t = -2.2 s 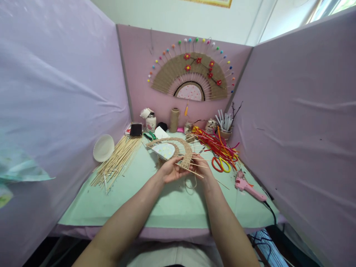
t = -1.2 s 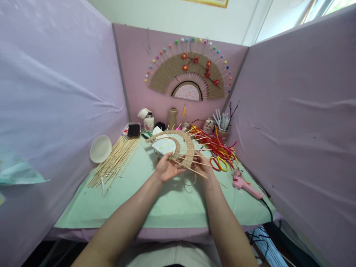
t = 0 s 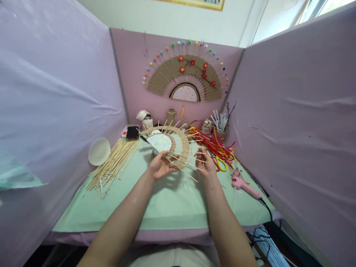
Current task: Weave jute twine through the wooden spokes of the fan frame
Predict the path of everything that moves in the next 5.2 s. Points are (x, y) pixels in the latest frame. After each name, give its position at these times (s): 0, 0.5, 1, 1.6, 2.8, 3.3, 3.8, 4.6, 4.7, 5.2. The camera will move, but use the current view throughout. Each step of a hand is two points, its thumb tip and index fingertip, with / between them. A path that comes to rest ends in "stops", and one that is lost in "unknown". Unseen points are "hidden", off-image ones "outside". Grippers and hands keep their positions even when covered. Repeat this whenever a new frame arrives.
half-woven fan frame with wooden spokes and blue floral center: (170, 145) (170, 147) (168, 143) (164, 145) (173, 149) (168, 144) (161, 148) (166, 155) (165, 153) (160, 153)
loose coiled length of jute twine: (192, 168) (191, 166) (190, 167) (189, 165) (189, 168) (188, 162) (185, 161) (188, 167) (188, 166) (187, 163)
left hand: (169, 152)/(177, 154) (169, 154)/(173, 150) (164, 151)/(169, 150) (160, 150)/(163, 149) (166, 152)/(169, 155) (160, 149)/(162, 152) (153, 152)/(153, 156) (153, 158)/(157, 161) (152, 158)/(156, 160) (148, 156)/(152, 159)
right hand: (200, 149)/(203, 148) (195, 151)/(199, 150) (196, 150)/(199, 150) (200, 149)/(202, 150) (199, 149)/(200, 149) (199, 150)/(200, 151) (195, 150)/(196, 151) (189, 154)/(191, 154) (189, 154)/(191, 154) (192, 151)/(194, 155)

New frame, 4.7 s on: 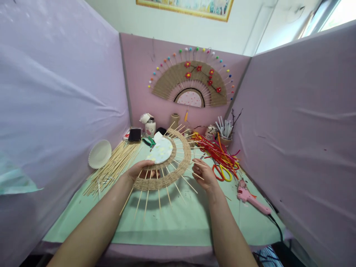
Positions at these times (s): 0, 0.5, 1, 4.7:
half-woven fan frame with wooden spokes and blue floral center: (168, 159) (163, 158) (162, 161) (178, 205)
right hand: (193, 162)/(195, 161) (196, 158)/(198, 162) (202, 157)/(203, 161) (185, 156)/(180, 159)

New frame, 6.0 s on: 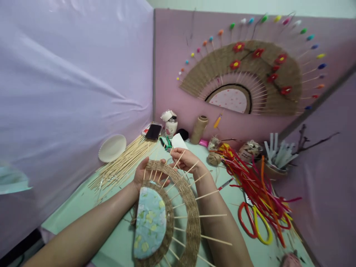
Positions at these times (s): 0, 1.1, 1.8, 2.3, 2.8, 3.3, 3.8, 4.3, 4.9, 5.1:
half-woven fan frame with wooden spokes and blue floral center: (168, 219) (171, 208) (172, 211) (173, 213) (171, 217) (173, 212) (173, 215) (173, 216) (176, 218) (177, 216)
loose coiled length of jute twine: (170, 157) (167, 156) (169, 152) (166, 154) (161, 153) (158, 152) (158, 147) (168, 152) (177, 162) (178, 163)
left hand: (150, 158)/(163, 161) (157, 158)/(170, 161) (159, 158)/(168, 161) (160, 159)/(169, 163) (156, 157)/(169, 164) (154, 156)/(166, 155) (157, 157)/(163, 161) (159, 157)/(164, 161) (161, 159)/(164, 161) (162, 159)/(162, 159)
right hand: (170, 152)/(174, 154) (168, 149)/(167, 148) (172, 144)/(172, 141) (167, 148)/(168, 145) (163, 148)/(159, 145) (160, 147)/(154, 145) (155, 137)/(151, 136) (173, 144)/(171, 144) (183, 169)/(181, 168) (184, 167)/(181, 166)

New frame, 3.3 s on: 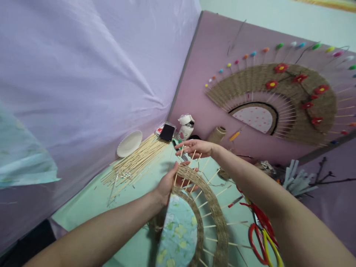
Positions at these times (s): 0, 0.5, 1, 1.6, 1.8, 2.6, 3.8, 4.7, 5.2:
half-woven fan frame with wooden spokes and blue floral center: (196, 226) (199, 230) (199, 231) (200, 234) (202, 232) (205, 231) (215, 240) (213, 239) (212, 238)
loose coiled length of jute twine: (181, 156) (183, 152) (190, 158) (200, 172) (201, 173) (208, 173) (219, 169) (217, 171) (216, 181)
left hand: (178, 161)/(188, 161) (181, 162)/(187, 168) (183, 163)/(188, 168) (188, 166)/(189, 169) (189, 166)/(187, 166) (202, 155)/(203, 167) (210, 174)/(212, 170) unknown
right hand: (185, 152)/(176, 148) (182, 142)/(176, 138) (198, 151)/(193, 150) (207, 180)/(203, 178) (209, 178)/(203, 176) (211, 175)/(207, 177) (225, 161)/(222, 165) (222, 176)/(219, 175) (221, 186)/(218, 186)

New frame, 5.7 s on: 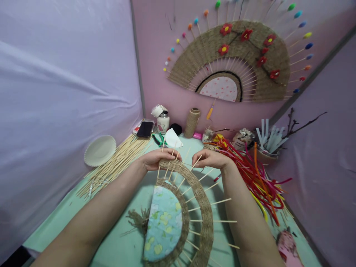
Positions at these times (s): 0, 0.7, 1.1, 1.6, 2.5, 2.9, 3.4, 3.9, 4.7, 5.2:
half-woven fan frame with wooden spokes and blue floral center: (182, 217) (180, 214) (173, 206) (168, 203) (167, 194) (164, 189) (167, 209) stops
small ball of jute twine: (207, 151) (207, 151) (207, 151) (207, 151) (207, 151) (207, 151) (207, 151) (207, 153) (186, 141) (187, 141)
loose coiled length of jute twine: (190, 165) (197, 156) (191, 156) (187, 159) (197, 147) (185, 157) (179, 166) (183, 164) (179, 163) (179, 164)
left hand: (176, 158)/(179, 157) (173, 155)/(176, 154) (160, 140)/(166, 143) (145, 133)/(160, 137) (140, 121)/(153, 128) (139, 123)/(149, 129) (138, 158)/(139, 159) unknown
right hand: (195, 166)/(193, 167) (207, 153)/(206, 156) (205, 148)/(194, 157) (208, 145)/(188, 160) (215, 134)/(199, 146) (196, 139)/(186, 155) (182, 152)/(180, 169) (205, 148)/(205, 141) (187, 144)/(189, 137) (191, 144)/(189, 136)

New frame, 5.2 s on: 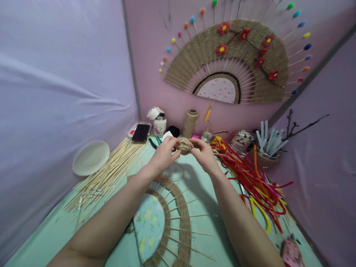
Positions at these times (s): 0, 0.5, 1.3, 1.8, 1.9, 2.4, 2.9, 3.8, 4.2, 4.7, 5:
half-woven fan frame with wooden spokes and blue floral center: (165, 226) (165, 226) (165, 226) (165, 226) (165, 226) (165, 226) (165, 225) (163, 206) (173, 194) (176, 184) (177, 187)
small ball of jute twine: (185, 146) (188, 147) (187, 141) (196, 144) (196, 144) (196, 144) (196, 144) (196, 144) hidden hidden hidden
loose coiled length of jute twine: (177, 170) (178, 168) (255, 138) (261, 144) (247, 145) (218, 160) (218, 160) (198, 160) (201, 159) (193, 150) (193, 150)
left hand: (180, 151)/(183, 147) (185, 153)/(180, 150) (186, 139)/(186, 138) (188, 140)/(185, 138) (182, 143)/(179, 141) (131, 198)/(131, 192) (141, 232)/(137, 214) (144, 190)/(142, 179) (154, 178)/(153, 168) (160, 172)/(160, 165) (158, 177)/(159, 169)
right hand: (189, 149)/(187, 141) (195, 147)/(196, 140) (267, 136)/(273, 132) (272, 138)/(271, 130) (256, 138)/(252, 132) (176, 177)/(177, 177) (169, 182)/(169, 180) (202, 143)/(198, 144) (205, 137)/(193, 146) (191, 152)/(187, 150) (192, 152)/(187, 150)

